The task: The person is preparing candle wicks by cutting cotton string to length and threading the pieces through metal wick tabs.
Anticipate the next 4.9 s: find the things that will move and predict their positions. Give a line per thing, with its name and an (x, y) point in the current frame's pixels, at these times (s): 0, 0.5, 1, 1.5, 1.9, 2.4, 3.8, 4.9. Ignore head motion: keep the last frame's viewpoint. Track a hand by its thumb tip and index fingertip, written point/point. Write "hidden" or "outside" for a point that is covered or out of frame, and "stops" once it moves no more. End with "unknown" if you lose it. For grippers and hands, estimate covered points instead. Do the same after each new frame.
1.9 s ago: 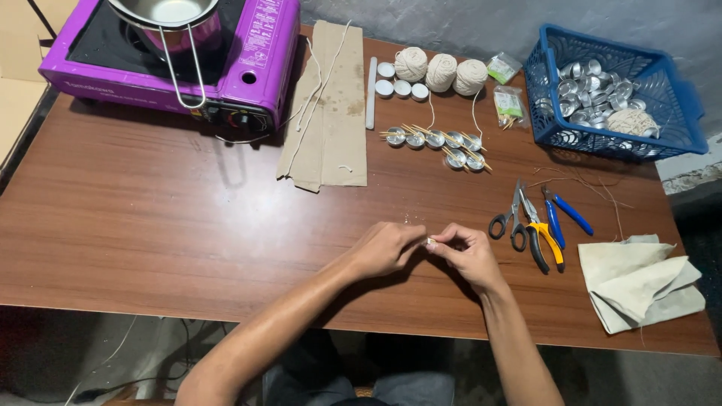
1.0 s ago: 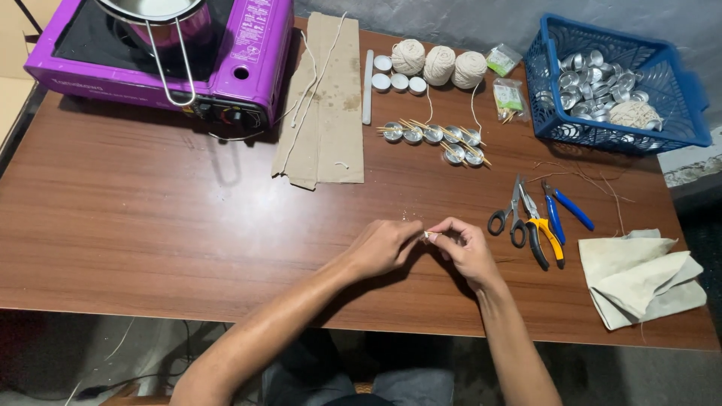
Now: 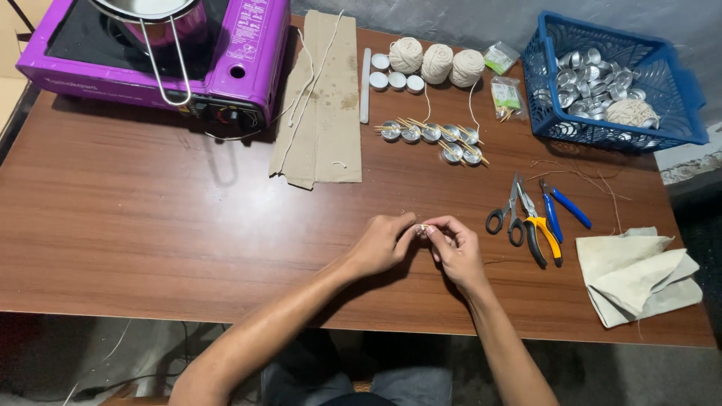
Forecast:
left hand: (417, 230)/(412, 237) (416, 230)/(411, 242) (413, 235)/(410, 248) (418, 238)/(414, 251) (416, 240)/(410, 254) (416, 239)/(410, 254) (416, 232)/(416, 248) (409, 223)/(402, 237)
right hand: (430, 231)/(424, 223) (423, 239)/(421, 228) (425, 237)/(419, 233) (429, 239)/(424, 233) (431, 246)/(426, 236) (433, 246)/(424, 235) (420, 244)/(429, 249) (550, 222)/(561, 213)

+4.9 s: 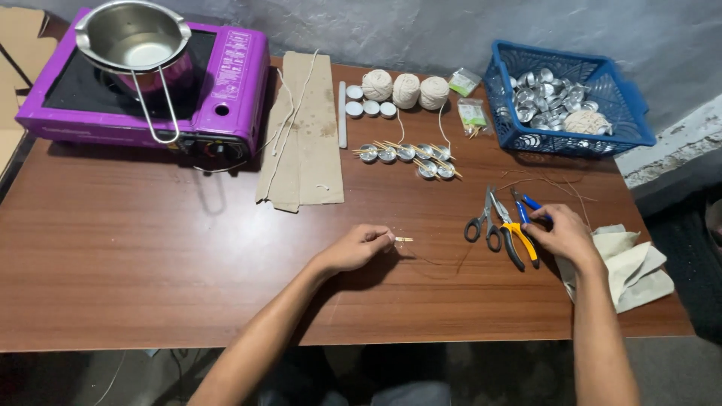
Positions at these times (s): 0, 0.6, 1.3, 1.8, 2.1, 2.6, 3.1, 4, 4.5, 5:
blue-handled wire cutters: (530, 210) (491, 266) (479, 284) (479, 279) (500, 237) (440, 243) (442, 241) (436, 243) (433, 245) (430, 244)
right hand: (525, 228)/(535, 218) (527, 221)/(522, 221) (495, 293)/(486, 276) (488, 290)/(487, 280) (506, 252)/(494, 243) (436, 251)/(448, 246) (433, 251)/(449, 245) (428, 250)/(446, 248) stops

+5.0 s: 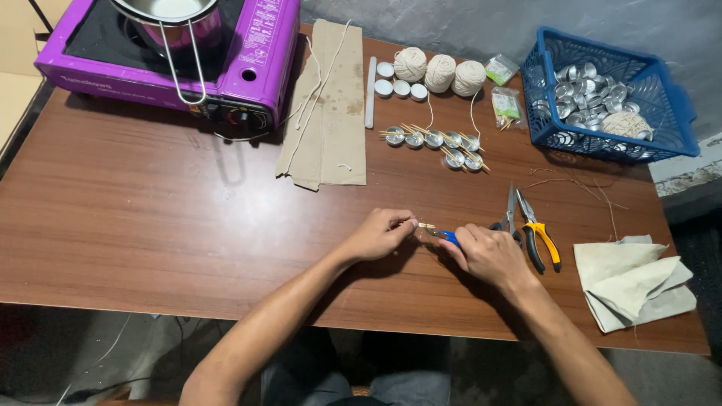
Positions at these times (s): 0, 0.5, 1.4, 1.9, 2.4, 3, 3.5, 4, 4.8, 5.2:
blue-handled wire cutters: (450, 237) (448, 238) (593, 186) (552, 194) (558, 199) stops
thin copper wire: hidden (426, 234) (557, 180) hidden hidden hidden hidden hidden hidden hidden
right hand: (444, 244)/(464, 245) (441, 244)/(464, 250) (586, 174)/(591, 198) (543, 190)/(561, 195) (454, 214)/(448, 206) (425, 224)/(420, 220) (424, 230)/(423, 226) (429, 229)/(426, 221) (427, 227)/(425, 221) (506, 210)/(519, 208)

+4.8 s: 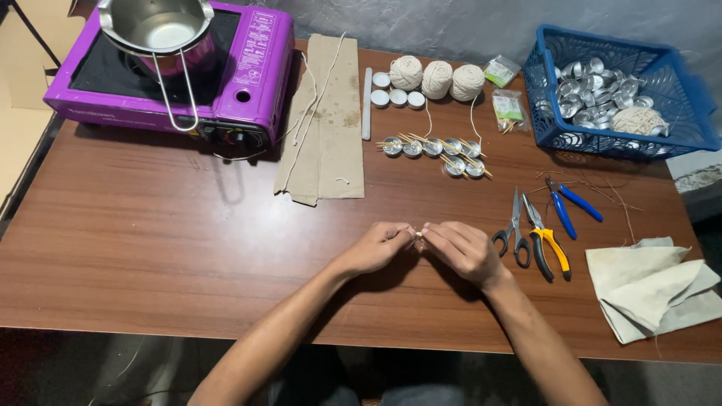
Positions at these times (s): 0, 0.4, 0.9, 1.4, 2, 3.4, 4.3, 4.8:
yellow and black needle-nose pliers: (543, 233) (543, 233) (540, 235) (554, 242) (458, 281) (432, 267) stops
right hand: (425, 239)/(423, 232) (510, 216)/(523, 214) (532, 245)/(543, 245) (563, 252)/(554, 266) (471, 288)/(446, 290) (436, 274)/(424, 275) (440, 270)/(423, 269) (442, 270)/(424, 276)

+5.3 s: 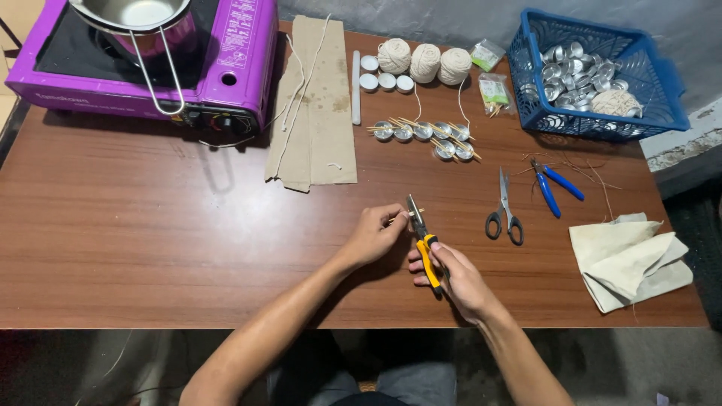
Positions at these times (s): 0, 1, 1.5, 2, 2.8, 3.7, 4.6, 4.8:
pair of wooden toothpicks: (407, 215) (408, 216) (407, 215) (395, 206) (407, 212) (412, 222) stops
yellow and black needle-nose pliers: (426, 242) (425, 240) (429, 242) (505, 227) (533, 211) stops
left hand: (407, 214)/(409, 228) (410, 217)/(407, 230) (407, 214)/(406, 228) (392, 206)/(393, 219) (402, 212)/(398, 227) (410, 221)/(406, 236) stops
right hand: (434, 245)/(416, 254) (431, 244)/(412, 248) (440, 244)/(421, 249) (513, 237)/(506, 252) (525, 223)/(537, 221) (422, 223)/(415, 218) (508, 211)/(512, 207) (532, 227)/(543, 226)

